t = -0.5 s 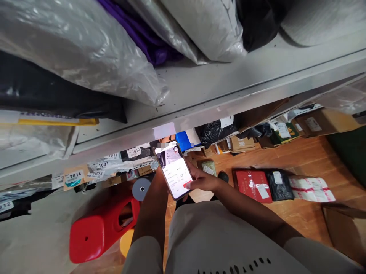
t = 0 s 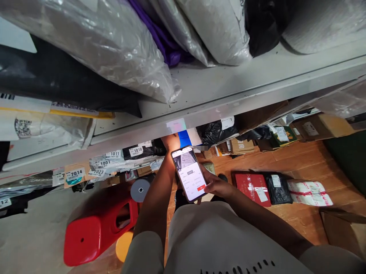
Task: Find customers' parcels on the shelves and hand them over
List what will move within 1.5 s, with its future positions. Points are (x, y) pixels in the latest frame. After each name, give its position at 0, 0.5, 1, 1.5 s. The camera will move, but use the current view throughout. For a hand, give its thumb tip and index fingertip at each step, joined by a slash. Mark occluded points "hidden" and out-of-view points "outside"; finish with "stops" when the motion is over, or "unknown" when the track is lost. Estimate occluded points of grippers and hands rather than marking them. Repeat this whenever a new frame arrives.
left hand: (182, 127)/(182, 128) (178, 127)/(179, 126) (176, 128)/(178, 124) (169, 128)/(170, 125)

